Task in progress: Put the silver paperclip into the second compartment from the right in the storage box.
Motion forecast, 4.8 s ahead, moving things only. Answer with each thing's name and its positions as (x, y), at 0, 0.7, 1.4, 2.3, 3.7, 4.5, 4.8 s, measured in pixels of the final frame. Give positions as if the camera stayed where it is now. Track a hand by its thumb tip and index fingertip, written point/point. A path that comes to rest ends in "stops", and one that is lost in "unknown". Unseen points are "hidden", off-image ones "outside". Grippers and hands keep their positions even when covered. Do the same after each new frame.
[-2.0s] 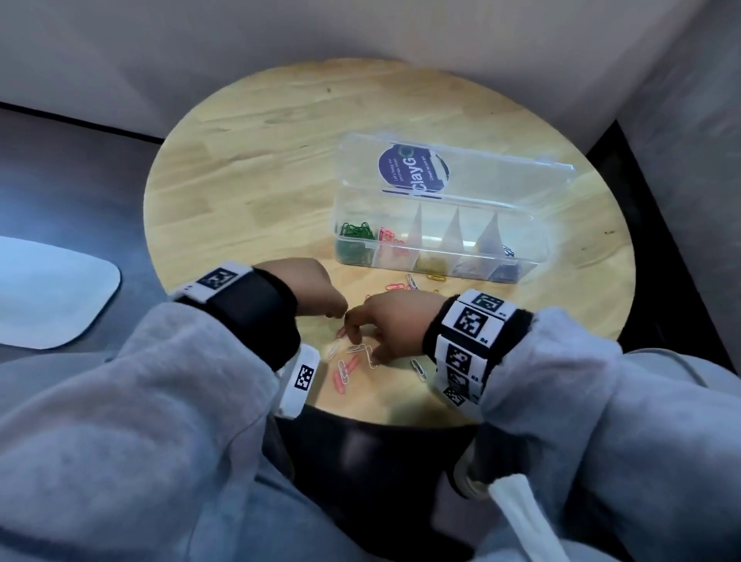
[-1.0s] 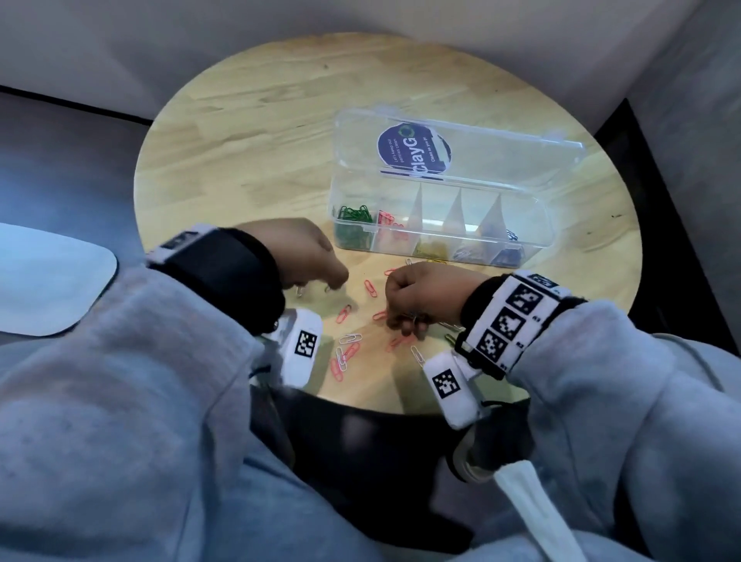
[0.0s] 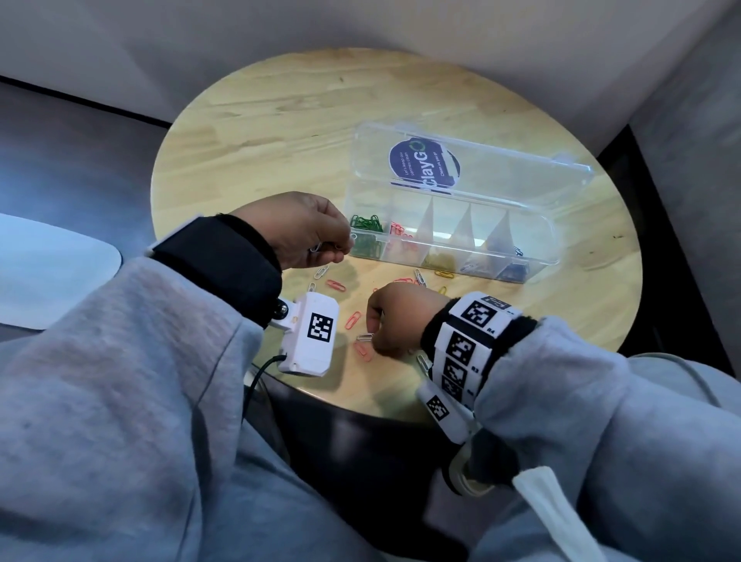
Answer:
bunch of silver paperclips: (315, 248) (335, 244) hidden (278, 206) hidden (433, 332) (422, 271)
bunch of silver paperclips: hidden (465, 304) (435, 295) hidden hidden (467, 316) (468, 316)
left hand: (347, 244)/(348, 232) (359, 238)/(369, 240) (323, 299)/(305, 293) (288, 203)/(281, 195) (428, 347)/(449, 351) (425, 336)/(427, 329) (420, 278)/(420, 263)
right hand: (382, 337)/(373, 334) (443, 299)/(455, 285) (398, 282)/(415, 282) (328, 270)/(328, 274) (468, 334)/(474, 326) (447, 339)/(452, 322) (454, 330)/(456, 327)

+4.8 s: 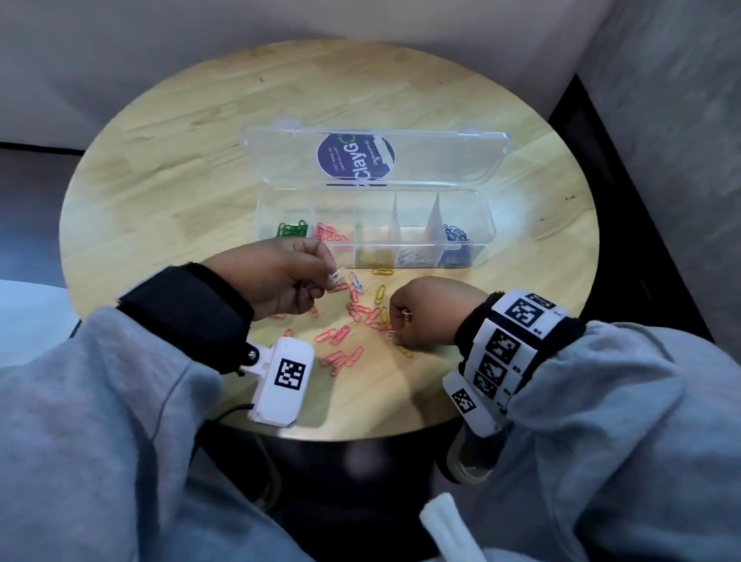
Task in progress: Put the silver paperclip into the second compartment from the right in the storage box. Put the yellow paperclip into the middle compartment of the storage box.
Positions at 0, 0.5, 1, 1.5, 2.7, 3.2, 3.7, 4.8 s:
bunch of silver paperclips: (333, 279) (311, 279) hidden hidden hidden hidden (386, 217) hidden
bunch of silver paperclips: (406, 314) (413, 308) (435, 298) (469, 264) (461, 229) (462, 220) (447, 209) hidden
left hand: (334, 288)/(329, 272) (342, 262)/(337, 268) (342, 280)/(356, 267) (369, 293)/(359, 286) (369, 304)/(371, 294) (366, 301)/(364, 299) (406, 203)/(409, 207) (398, 295)/(417, 290)
right hand: (394, 331)/(394, 328) (400, 330)/(409, 333) (410, 297)/(416, 286) (450, 252)/(448, 251) (451, 221)/(435, 218) (468, 226)/(448, 212) (451, 205)/(434, 195) (451, 312)/(448, 303)

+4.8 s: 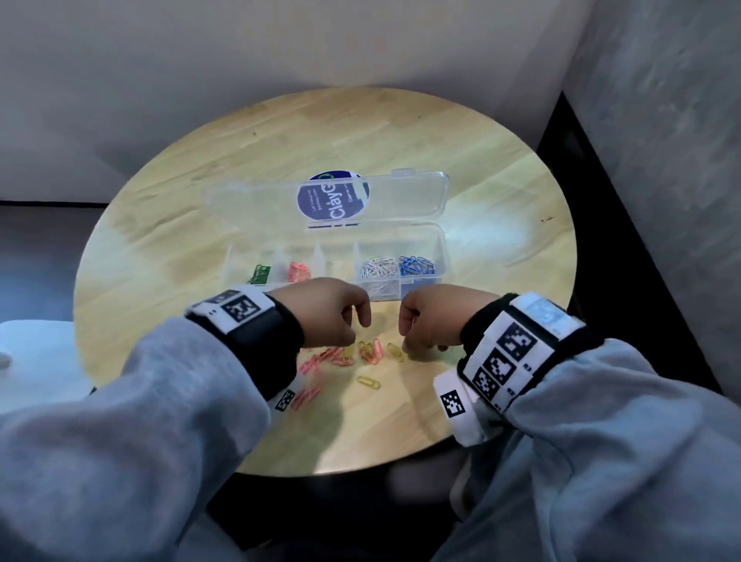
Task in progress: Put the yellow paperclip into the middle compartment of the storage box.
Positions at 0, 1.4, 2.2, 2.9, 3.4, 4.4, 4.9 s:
left hand: (349, 332)/(369, 325) (347, 345)/(341, 341) (365, 357)/(368, 350) (349, 364)/(340, 359) (316, 328)/(314, 311) (329, 333)/(326, 332) (349, 327)/(342, 322)
right hand: (403, 346)/(402, 336) (414, 346)/(402, 344) (403, 324)/(402, 322) (371, 353)/(366, 338) (365, 354)/(382, 343) (392, 347)/(397, 332) (399, 356)/(403, 346)

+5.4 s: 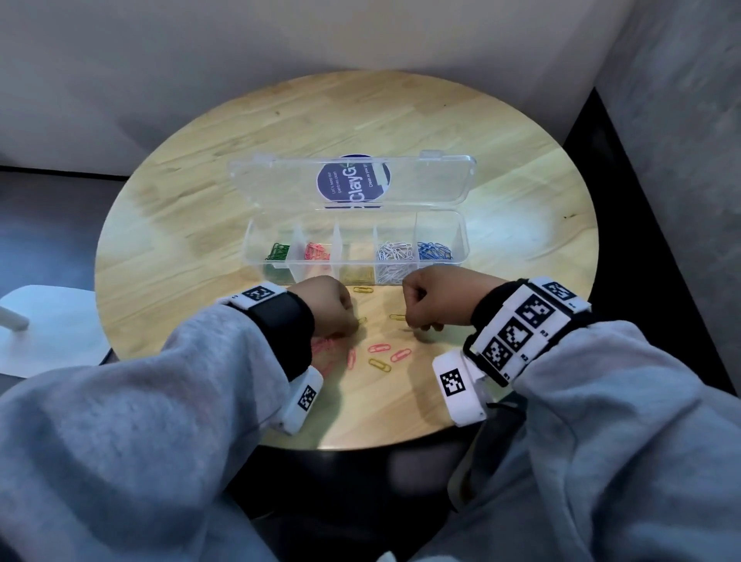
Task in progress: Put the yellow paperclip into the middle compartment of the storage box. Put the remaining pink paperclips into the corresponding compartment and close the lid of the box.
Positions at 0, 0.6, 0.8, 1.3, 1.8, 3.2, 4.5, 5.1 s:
bunch of yellow paperclips: hidden (298, 270) (280, 272) (284, 290) hidden hidden hidden hidden
bunch of yellow paperclips: (399, 317) (397, 312) hidden hidden hidden (362, 240) hidden hidden
yellow paperclip: (364, 290) (364, 290) (362, 289) (376, 311) hidden hidden hidden hidden
left hand: (352, 324)/(349, 326) (300, 286)/(302, 271) (281, 283)/(288, 277) (297, 282)/(296, 294) (376, 366)/(385, 355) (348, 221)/(346, 219) (354, 367)/(343, 334) (361, 346)/(356, 334)
right hand: (410, 322)/(412, 314) (381, 300)/(370, 309) (376, 306)/(355, 283) (386, 314)/(372, 308) (405, 326)/(409, 323) (370, 194)/(350, 218) (389, 355)/(376, 339) (381, 352)/(372, 338)

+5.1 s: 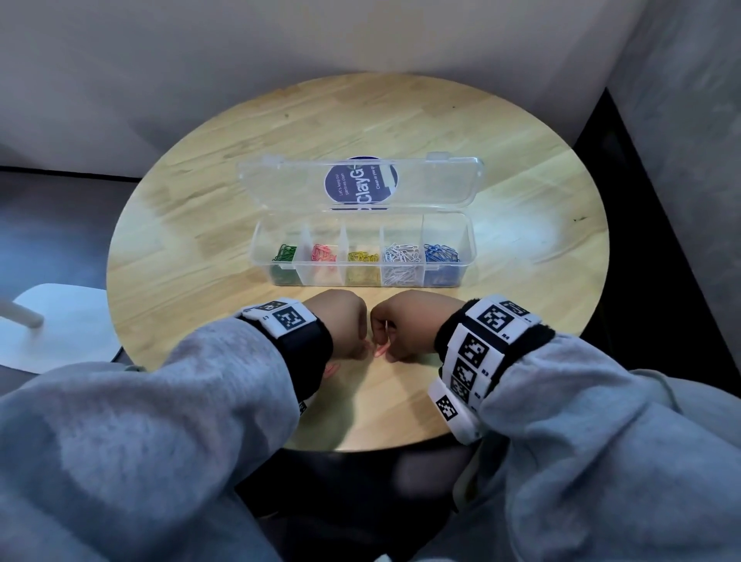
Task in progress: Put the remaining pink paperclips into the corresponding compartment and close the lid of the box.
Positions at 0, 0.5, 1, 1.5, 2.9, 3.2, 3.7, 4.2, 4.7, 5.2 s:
bunch of pink paperclips: hidden hidden hidden (350, 312) hidden hidden hidden hidden (241, 308) hidden
bunch of pink paperclips: (382, 349) (377, 351) (378, 354) hidden hidden hidden hidden (312, 366) (356, 293) (349, 313)
left hand: (366, 347)/(362, 335) (365, 347)/(363, 334) (360, 348)/(350, 343) (351, 325)/(345, 310) (260, 302)/(259, 307) (266, 326)/(264, 316) (258, 337)/(258, 331) (265, 323)/(249, 319) (253, 296)/(257, 298) (274, 355)/(264, 350)
right hand: (386, 354)/(378, 340) (387, 349)/(377, 354) (375, 355)/(378, 349) (390, 341)/(376, 339) (318, 384)/(308, 339) (314, 358)/(311, 346) (299, 381)/(298, 358) (306, 365)/(313, 361) (359, 303)/(351, 297) (347, 308)/(349, 314)

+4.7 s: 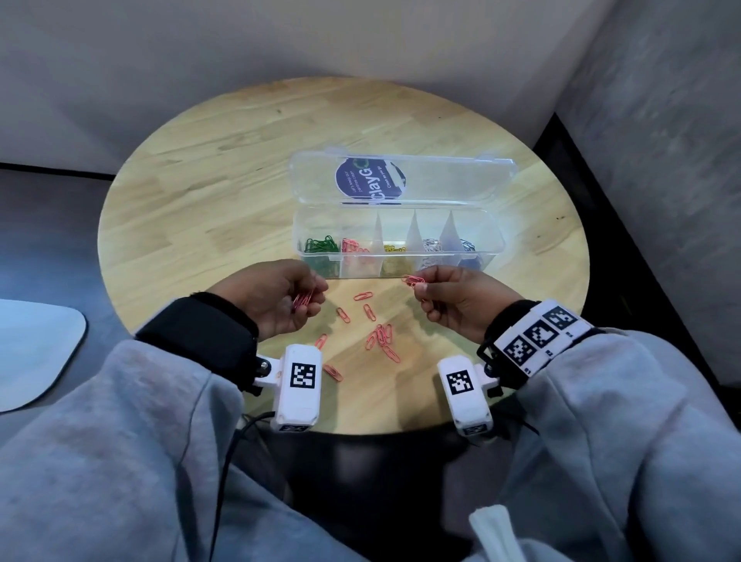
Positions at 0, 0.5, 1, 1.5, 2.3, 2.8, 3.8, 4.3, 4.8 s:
bunch of pink paperclips: (303, 299) hidden hidden hidden hidden hidden (343, 286) hidden hidden
bunch of pink paperclips: (415, 280) (405, 300) (397, 319) (388, 337) (391, 333) (397, 327) hidden hidden hidden
left hand: (311, 287)/(323, 288) (328, 347)/(315, 343) (324, 382)/(321, 348) (333, 368)/(330, 362) (338, 359)/(351, 342) (349, 368)/(351, 362) (352, 264)/(347, 266) (388, 328)/(365, 325) (380, 338)/(365, 337)
right hand: (415, 290)/(414, 284) (401, 296)/(409, 300) (382, 359)/(382, 318) (386, 342)/(395, 326) (392, 335)/(394, 330) (401, 330)/(408, 334) (408, 328)/(423, 322) (403, 346)/(416, 334) (404, 349)/(411, 347)

